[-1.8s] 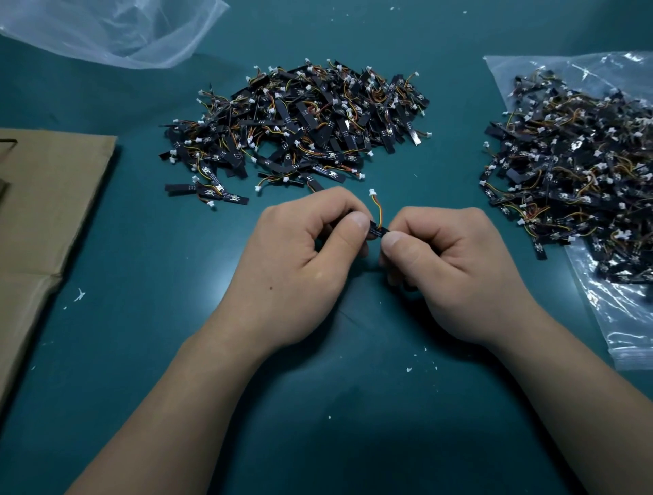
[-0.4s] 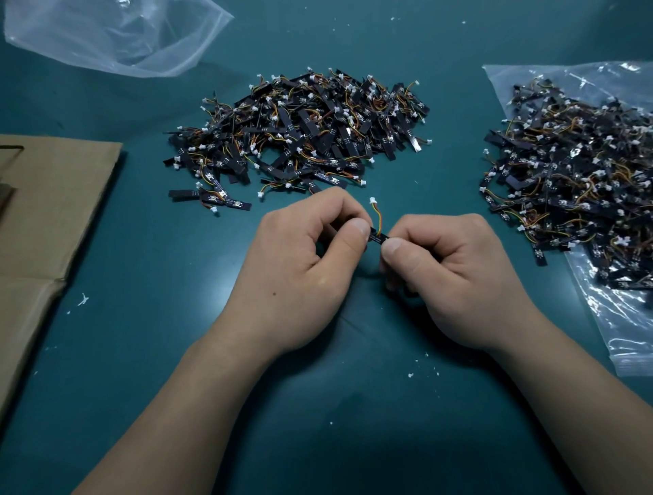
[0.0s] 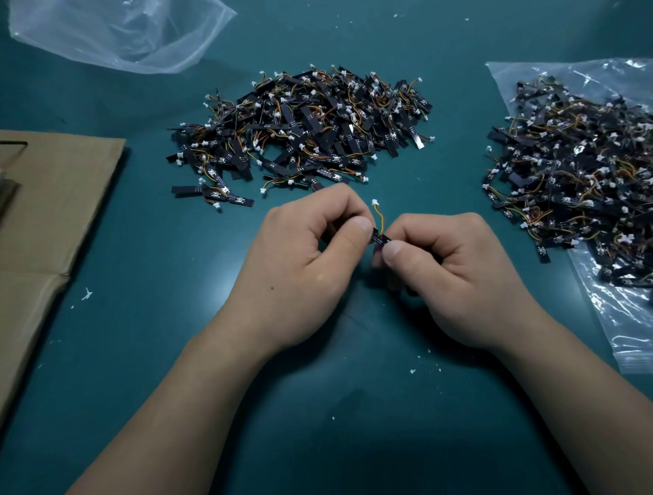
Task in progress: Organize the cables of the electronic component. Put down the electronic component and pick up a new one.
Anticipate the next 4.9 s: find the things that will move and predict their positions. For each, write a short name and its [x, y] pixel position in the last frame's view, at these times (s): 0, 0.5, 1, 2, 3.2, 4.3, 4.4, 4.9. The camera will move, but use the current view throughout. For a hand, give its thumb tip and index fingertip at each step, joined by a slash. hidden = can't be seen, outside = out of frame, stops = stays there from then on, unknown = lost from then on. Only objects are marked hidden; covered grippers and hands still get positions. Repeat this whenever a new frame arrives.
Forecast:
left hand: [364, 220]/[366, 243] [366, 217]/[373, 236] [355, 230]/[367, 194] [351, 221]/[365, 210] [368, 208]/[379, 210] [367, 210]/[370, 225] [367, 208]/[368, 219] [367, 208]/[368, 217]
right hand: [388, 241]/[384, 270] [392, 240]/[411, 279] [445, 181]/[424, 168] [392, 216]/[389, 157] [395, 206]/[394, 236] [394, 216]/[389, 239] [396, 214]/[389, 238] [392, 219]/[389, 248]

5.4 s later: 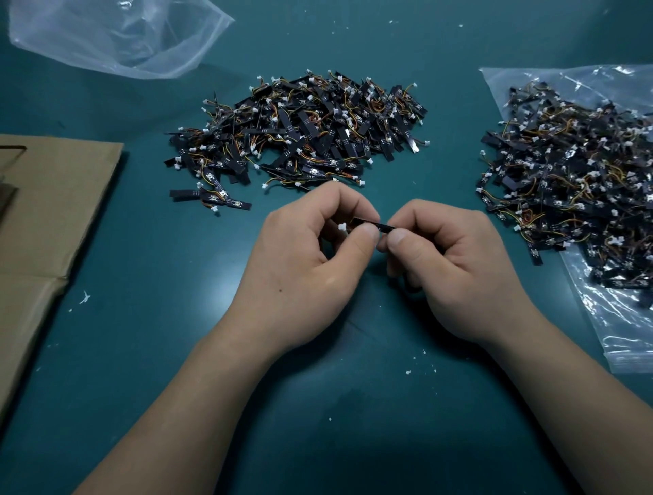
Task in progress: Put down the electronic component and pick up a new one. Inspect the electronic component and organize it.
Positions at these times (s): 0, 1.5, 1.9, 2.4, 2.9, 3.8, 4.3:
black circuit strip with wire and white plug: [377, 226] [373, 238] [373, 231] [376, 229] [608, 110] hidden hidden
black circuit strip with wire and white plug: [228, 202] [228, 202] [228, 202] [228, 202] [271, 213] [339, 230] [367, 225]
left hand: [372, 226]/[376, 229] [371, 240]/[366, 246] [366, 234]/[367, 235] [364, 232]/[370, 233] [312, 213]/[313, 177] [329, 233]/[329, 205] [355, 223]/[364, 219]
right hand: [394, 229]/[387, 252] [382, 241]/[381, 265] [384, 238]/[381, 259] [387, 239]/[385, 259] [444, 184]/[437, 188] [379, 229]/[379, 235] [376, 229]/[378, 226]

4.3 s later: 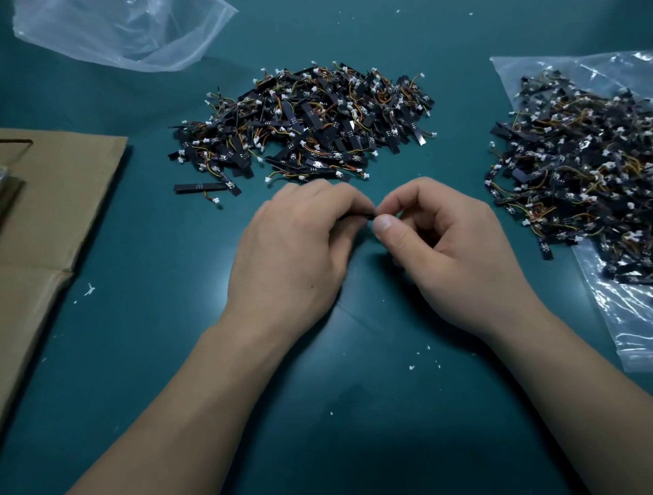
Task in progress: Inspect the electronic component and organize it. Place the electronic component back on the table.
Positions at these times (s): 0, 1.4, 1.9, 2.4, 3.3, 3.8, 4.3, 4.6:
black circuit strip with wire and white plug: [370, 216] [426, 240] [420, 241] [427, 243] [438, 239] [439, 256] [434, 259] [434, 257]
left hand: [358, 215]/[368, 212] [401, 232]/[406, 237] [395, 229]/[397, 235] [404, 231]/[398, 243] [401, 231]/[406, 253] [409, 246]/[404, 265] [398, 250]/[395, 277] [406, 245]/[399, 268]
right hand: [379, 221]/[382, 219] [427, 227]/[435, 252] [423, 239]/[416, 257] [429, 236]/[423, 259] [435, 244]/[426, 261] [435, 254]/[423, 270] [438, 259]/[422, 276] [432, 255]/[419, 272]

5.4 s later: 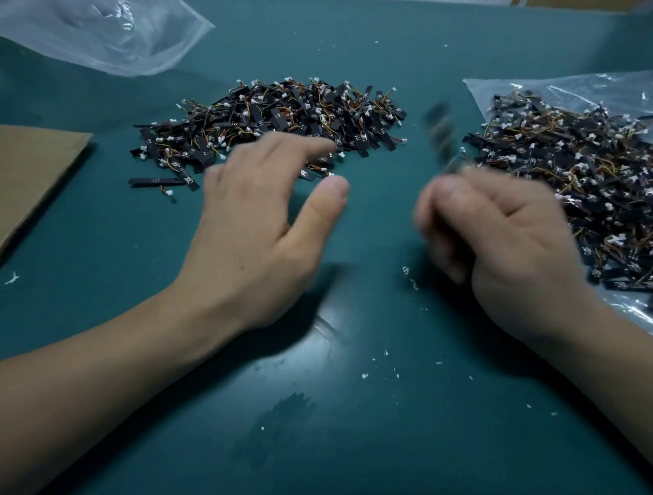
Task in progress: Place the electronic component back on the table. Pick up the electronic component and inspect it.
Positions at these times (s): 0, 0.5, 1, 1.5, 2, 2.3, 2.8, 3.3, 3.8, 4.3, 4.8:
black circuit strip with wire and white plug: [314, 205] [325, 223] [363, 216] [377, 197] [379, 194] [385, 203] [382, 221] [383, 233] [378, 232] [376, 235] [366, 246]
left hand: [344, 187]/[336, 152] [311, 214]/[341, 196] [348, 203]/[351, 197] [338, 223]/[351, 203] [358, 212]/[354, 243] [363, 218]/[357, 234] [373, 226]/[360, 235] [366, 229]/[365, 247] [359, 229]/[357, 252] [358, 236]/[348, 256] [348, 251]/[331, 269]
right hand: [430, 189]/[419, 233] [402, 208]/[385, 225] [385, 221]/[382, 243] [400, 203]/[394, 233] [397, 200]/[400, 226] [453, 163]/[441, 191] [405, 203]/[403, 246] [391, 234]/[386, 260] [387, 232]/[376, 257] [387, 236]/[382, 263] [380, 245]/[369, 266]

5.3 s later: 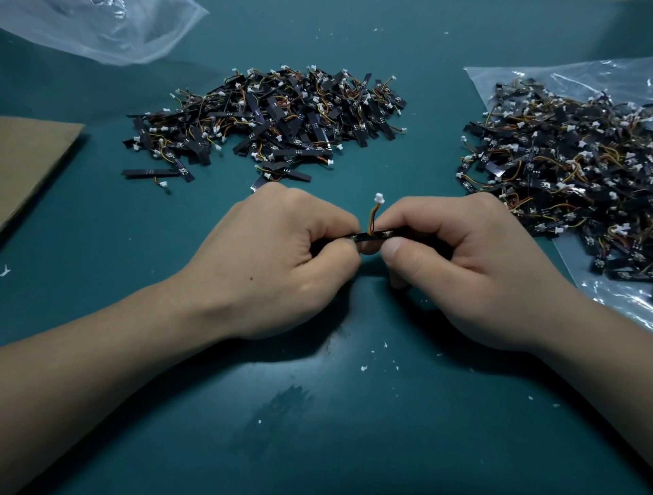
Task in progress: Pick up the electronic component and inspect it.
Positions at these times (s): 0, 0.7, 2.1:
left hand: [347, 240]/[326, 260] [352, 244]/[315, 260] [355, 247]/[311, 263]
right hand: [382, 241]/[373, 260] [389, 243]/[383, 271] [384, 247]/[393, 279]

